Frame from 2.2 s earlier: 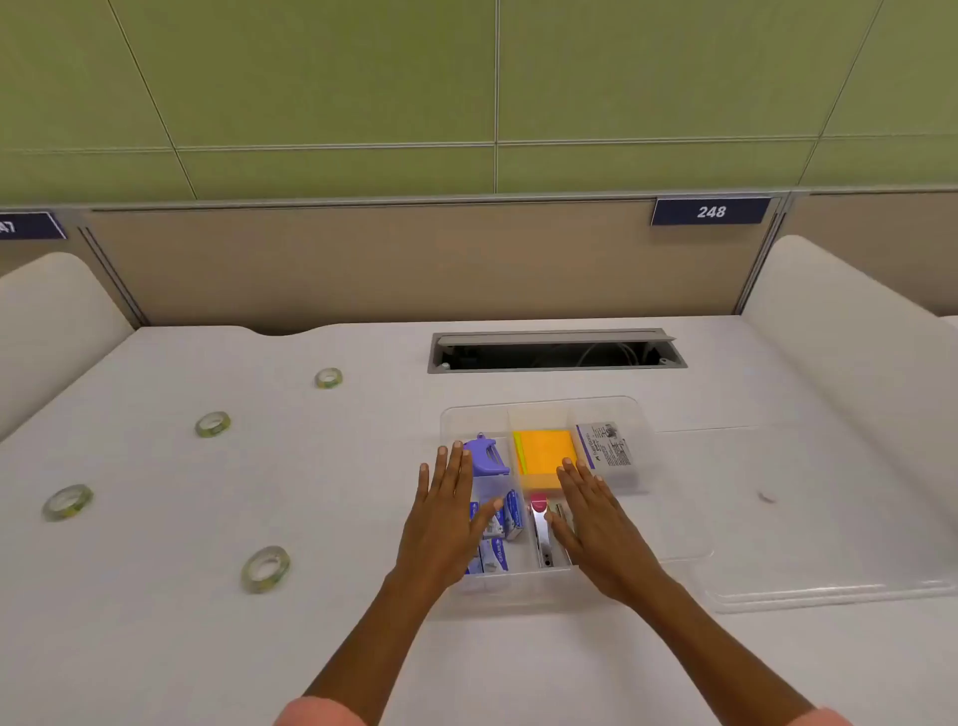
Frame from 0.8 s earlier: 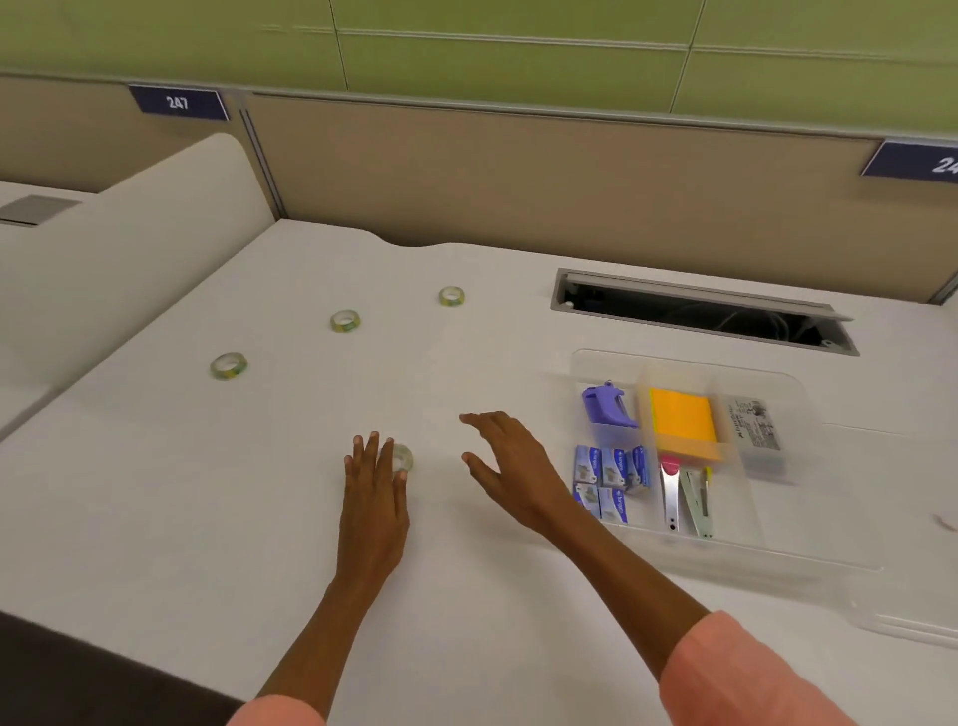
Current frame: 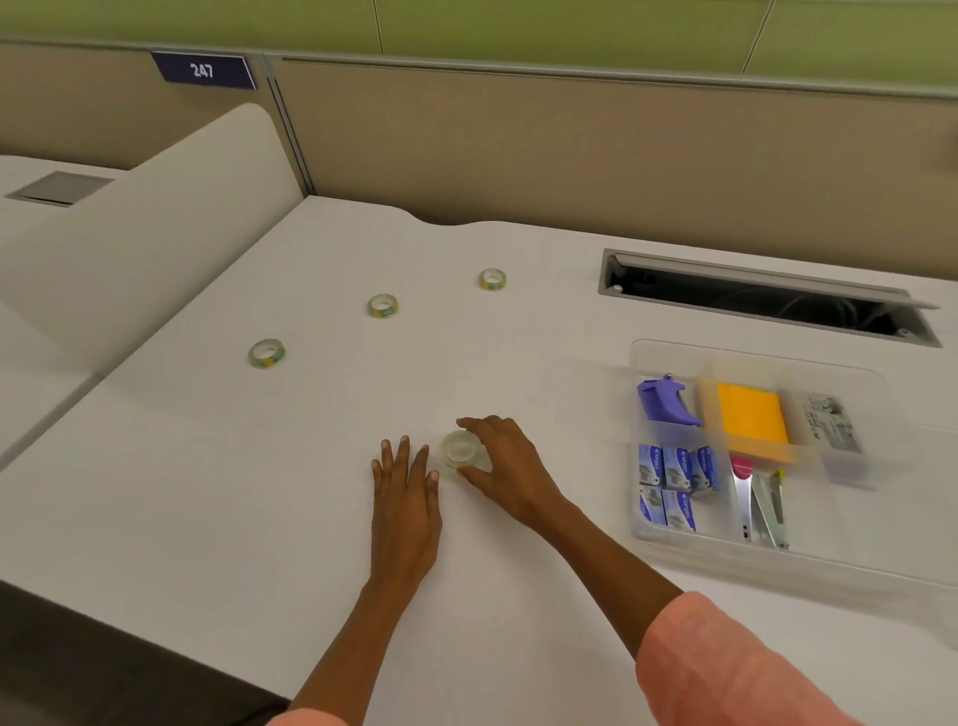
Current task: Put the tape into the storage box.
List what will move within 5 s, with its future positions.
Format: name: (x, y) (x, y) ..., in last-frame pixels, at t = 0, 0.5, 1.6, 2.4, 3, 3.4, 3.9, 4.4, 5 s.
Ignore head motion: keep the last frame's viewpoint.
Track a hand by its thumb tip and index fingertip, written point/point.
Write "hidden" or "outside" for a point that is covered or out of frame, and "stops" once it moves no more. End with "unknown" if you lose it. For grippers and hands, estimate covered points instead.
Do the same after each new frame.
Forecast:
roll of clear tape: (463, 451) (641, 414) (829, 495) stops
roll of clear tape: (493, 278) (493, 278) (493, 278) (493, 278) (493, 278) (494, 287) (528, 323) (746, 387) (860, 534)
left hand: (431, 474)/(420, 440) (573, 455)/(556, 414) (648, 462)/(632, 424) (558, 392)/(537, 359) (468, 354)/(454, 326) (464, 363)/(450, 335) (516, 374)/(500, 342) (675, 416)/(647, 370) (701, 449)/(661, 400)
right hand: (457, 464)/(461, 419) (640, 437)/(661, 383) (838, 507)/(837, 481) (653, 386)/(647, 365) (506, 297)/(510, 276) (495, 302)/(499, 283) (528, 333)/(537, 318) (740, 408)/(758, 362) (851, 557)/(871, 522)

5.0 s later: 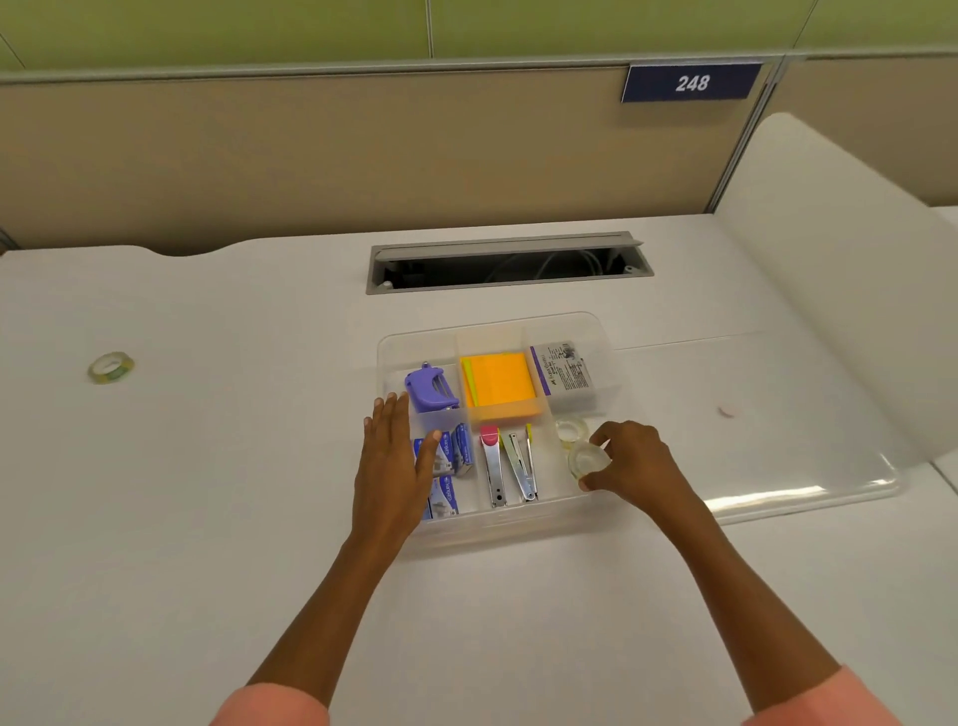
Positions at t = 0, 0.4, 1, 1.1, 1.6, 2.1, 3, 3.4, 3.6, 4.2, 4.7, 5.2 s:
roll of clear tape: (109, 367) (109, 367) (109, 367) (109, 367) (109, 367) (109, 367) (163, 392) (319, 354) (445, 357) (601, 427) stops
left hand: (435, 433)/(397, 394) (434, 433)/(396, 395) (433, 431)/(396, 391) (420, 429)/(385, 389) (259, 450)/(222, 417) (100, 468)/(63, 447) (130, 463)/(96, 433) (287, 430)/(257, 389) (381, 425)/(350, 381) (452, 440)/(418, 394) stops
right hand: (578, 486)/(594, 448) (576, 491)/(591, 457) (574, 483)/(590, 450) (566, 447)/(579, 423) (300, 405)/(304, 380) (123, 399)/(121, 372) (149, 412)/(157, 380) (303, 380)/(315, 332) (434, 383)/(444, 337) (593, 450)/(594, 407) (587, 451)/(589, 402) (587, 427)/(586, 383)

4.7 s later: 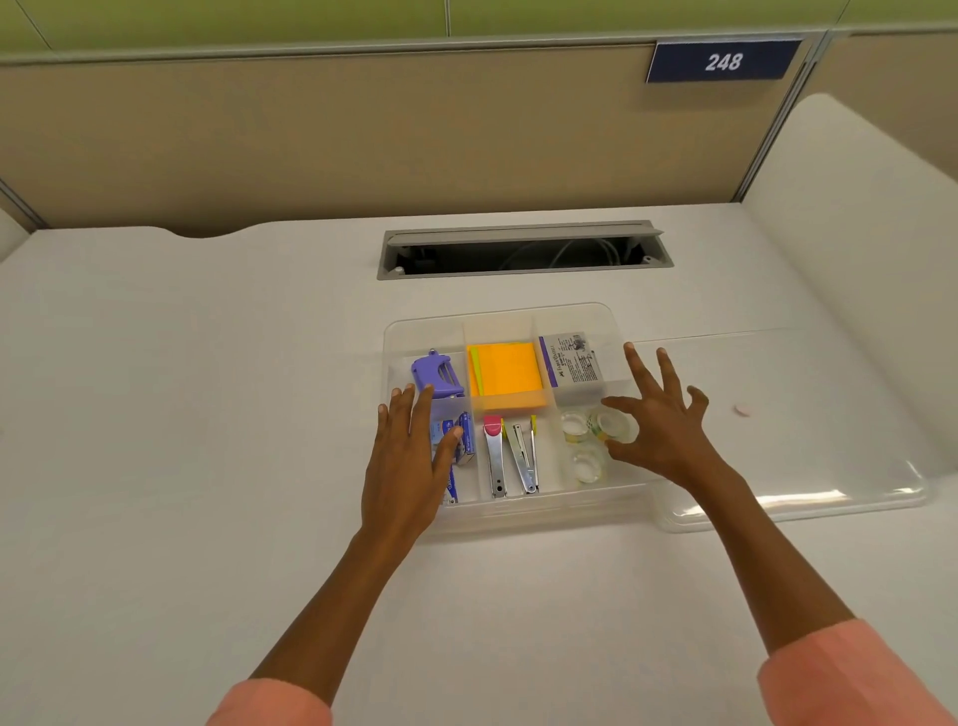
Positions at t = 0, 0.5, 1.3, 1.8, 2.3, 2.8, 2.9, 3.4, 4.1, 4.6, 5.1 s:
roll of clear tape: outside outside outside outside outside (89, 409) (127, 395) (441, 354) (623, 457) (621, 463) (624, 469)
left hand: (456, 426)/(422, 381) (453, 426)/(420, 382) (188, 471)/(147, 438) (28, 507)/outside outside (87, 477)/(58, 455) (121, 464)/(94, 438) (374, 409)/(349, 368) (604, 444)/(599, 434) (604, 446)/(594, 443) (597, 447)/(592, 443)
right hand: (593, 445)/(597, 396) (592, 421)/(593, 376) (202, 428)/(185, 401) (1, 455)/outside outside (58, 430)/(72, 388) (92, 419)/(107, 371) (439, 381)/(451, 339) (610, 470)/(623, 436) (609, 461)/(607, 428) (617, 457)/(598, 439)

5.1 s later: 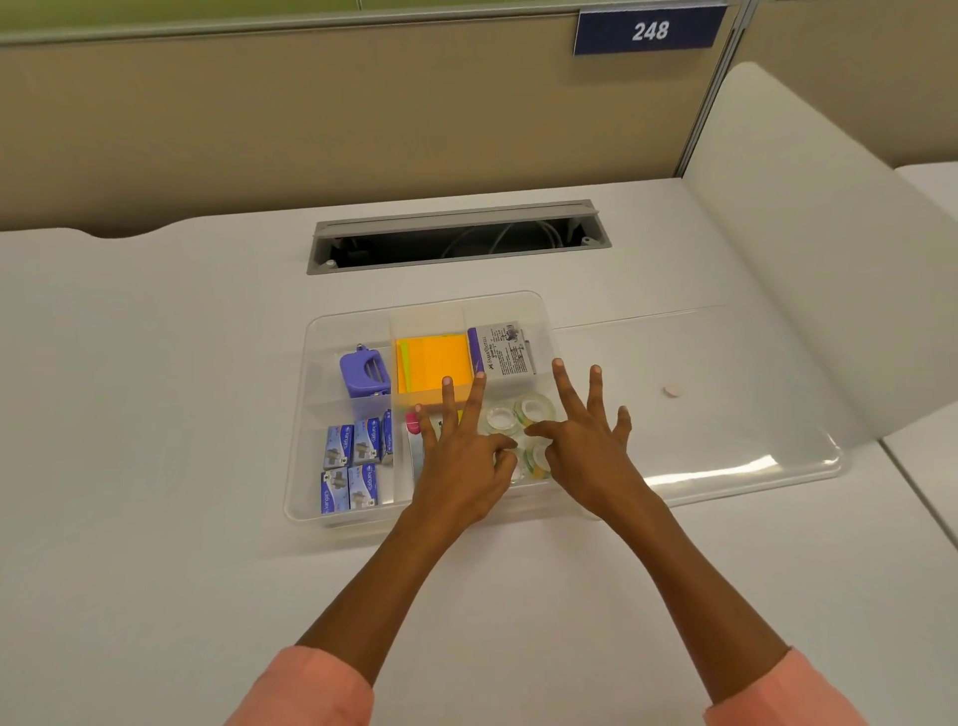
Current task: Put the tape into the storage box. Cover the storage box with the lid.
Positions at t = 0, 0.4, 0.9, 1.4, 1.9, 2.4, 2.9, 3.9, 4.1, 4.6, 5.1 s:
clear plastic lid: (689, 403) (689, 403) (690, 403) (703, 366) (599, 161) (491, 119) (458, 326) (437, 393) stops
left hand: (517, 439)/(517, 434) (516, 443)/(521, 438) (493, 429)/(503, 411) (473, 413)/(483, 386) (453, 371)/(445, 330) (306, 310)/(282, 295) (307, 374)/(318, 376) (287, 443)/(288, 434) (283, 454)/(285, 443) (287, 459)/(284, 443) (291, 386)/(286, 349)
right hand: (540, 448)/(523, 430) (586, 424)/(560, 390) (620, 515)/(631, 498) (717, 447)/(687, 441) (705, 213)/(725, 226) (617, 215)/(659, 225) (565, 368)/(611, 349) (574, 449)/(587, 430) (576, 458)/(584, 440) (580, 462)/(583, 447) (526, 348)/(550, 307)

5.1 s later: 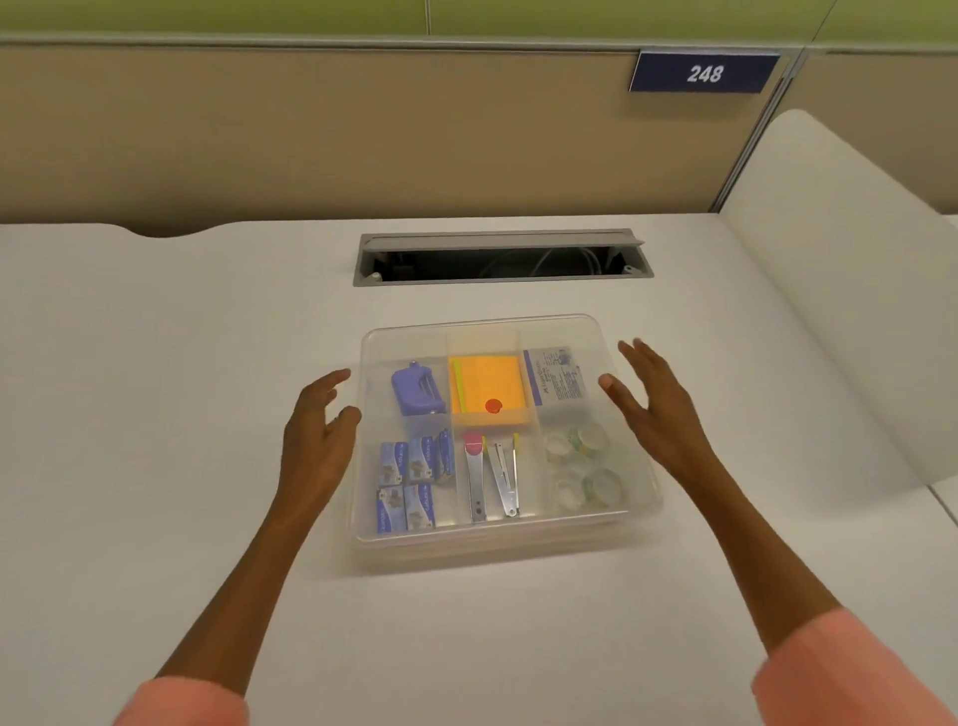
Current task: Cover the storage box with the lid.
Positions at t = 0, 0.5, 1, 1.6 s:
left hand: (357, 401)/(352, 363) (408, 357)/(382, 321) (364, 365)/(356, 340) (351, 417)/(362, 418)
right hand: (595, 376)/(615, 336) (547, 353)/(573, 310) (587, 345)/(601, 318) (625, 403)/(624, 386)

